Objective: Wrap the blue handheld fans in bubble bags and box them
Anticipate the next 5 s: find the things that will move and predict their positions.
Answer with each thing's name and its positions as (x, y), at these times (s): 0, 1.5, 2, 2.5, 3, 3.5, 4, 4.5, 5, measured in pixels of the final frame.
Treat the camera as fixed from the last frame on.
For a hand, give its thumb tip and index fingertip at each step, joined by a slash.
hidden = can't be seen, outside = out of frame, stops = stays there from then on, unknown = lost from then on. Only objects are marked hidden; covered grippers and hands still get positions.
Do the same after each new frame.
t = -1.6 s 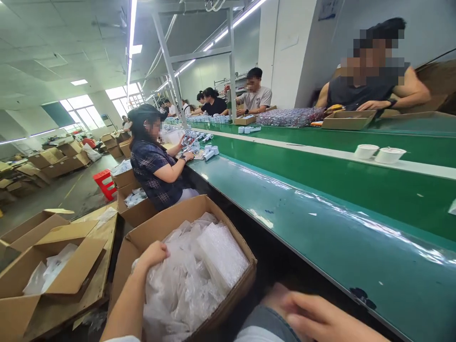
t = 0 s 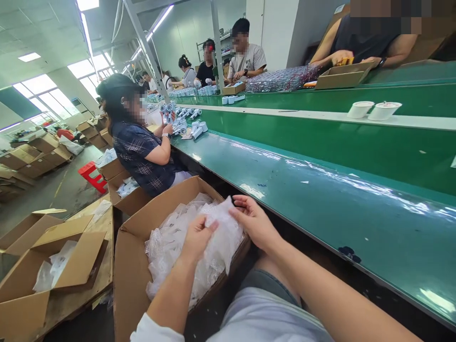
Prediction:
clear bubble bag: (221, 220) (215, 213) (214, 222) (214, 220) (218, 214) hidden hidden hidden hidden
clear bubble bag: hidden hidden hidden hidden (193, 227) (206, 206) (215, 227) (216, 226) (214, 220)
left hand: (220, 223)/(217, 227) (218, 225)/(218, 223) (210, 237)/(208, 240) unknown

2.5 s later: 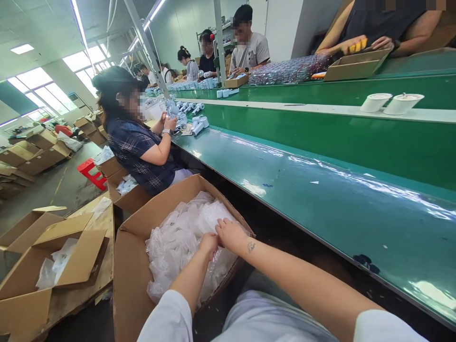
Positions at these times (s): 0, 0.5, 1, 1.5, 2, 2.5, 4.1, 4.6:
clear bubble bag: hidden (194, 232) (207, 209) (217, 230) (217, 227) (215, 222) hidden hidden
right hand: (221, 236)/(216, 229) (207, 230)/(203, 217) (223, 224)/(226, 216) (231, 229)/(222, 219) (223, 239)/(224, 233) (211, 242)/(208, 229) (223, 192)/(223, 182) unknown

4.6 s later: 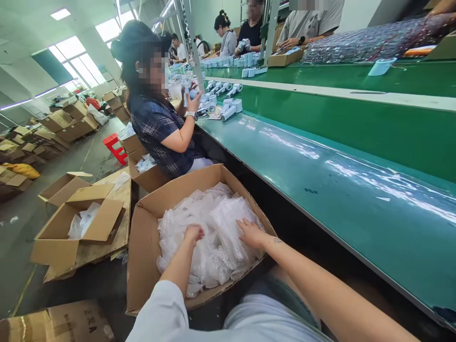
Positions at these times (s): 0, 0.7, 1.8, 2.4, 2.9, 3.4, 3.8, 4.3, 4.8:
clear bubble bag: hidden (200, 224) (252, 234) (312, 231) (238, 203) (268, 196) (423, 186) outside outside
light blue handheld fan: hidden (276, 134) (276, 134) (276, 134) (277, 131) (305, 138) outside outside outside
left hand: (210, 227)/(207, 230) (196, 217)/(194, 212) (202, 208)/(214, 213) (262, 232)/(280, 209) (222, 196)/(218, 188) (253, 178)/(248, 170) (448, 153)/(426, 159) outside unknown

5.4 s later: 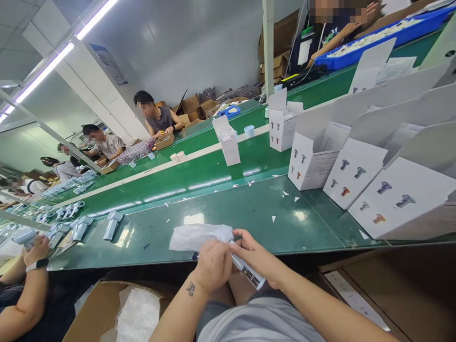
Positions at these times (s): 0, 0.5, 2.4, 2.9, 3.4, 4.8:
clear bubble bag: (199, 237) (205, 219) (243, 203) (261, 201) (237, 190) hidden
light blue handheld fan: (241, 260) (239, 248) (240, 204) (271, 211) (240, 208) hidden
white product box: (395, 195) (395, 195) (395, 195) (425, 204) (246, 218) hidden
left hand: (228, 255)/(235, 254) (225, 243)/(220, 229) (243, 197)/(215, 168) (221, 165)/(220, 173) (227, 183)/(227, 183) (120, 231)/(114, 235)
right hand: (228, 244)/(230, 234) (231, 238)/(231, 226) (227, 161)/(233, 182) outside (252, 200)/(248, 197) unknown

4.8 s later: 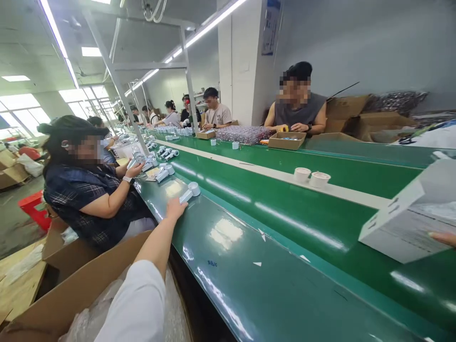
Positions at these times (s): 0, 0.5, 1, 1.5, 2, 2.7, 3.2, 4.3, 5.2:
light blue handheld fan: (188, 194) (209, 285) outside outside outside outside outside outside outside
clear bubble bag: hidden (156, 321) (156, 321) (155, 319) (139, 335) (158, 323) (169, 334) outside outside
left hand: (189, 203)/(183, 201) (212, 321)/(216, 327) outside outside outside outside outside unknown

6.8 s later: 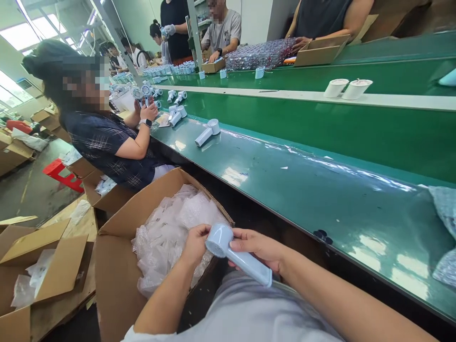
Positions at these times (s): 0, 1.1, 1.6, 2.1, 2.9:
light blue handheld fan: (237, 254) (287, 284) (376, 213) (433, 228) (433, 228)
clear bubble bag: (202, 215) (293, 298) (377, 222) (432, 231) (432, 231)
light blue handheld fan: (207, 132) (207, 132) (210, 128) (227, 150) (259, 253)
left hand: (217, 233)/(215, 234) (275, 273)/(274, 277) (214, 137)/(213, 137) (225, 155)/(224, 164) (214, 227)/(218, 230)
right hand: (230, 246)/(224, 241) (331, 274)/(330, 294) (366, 213)/(389, 185) unknown

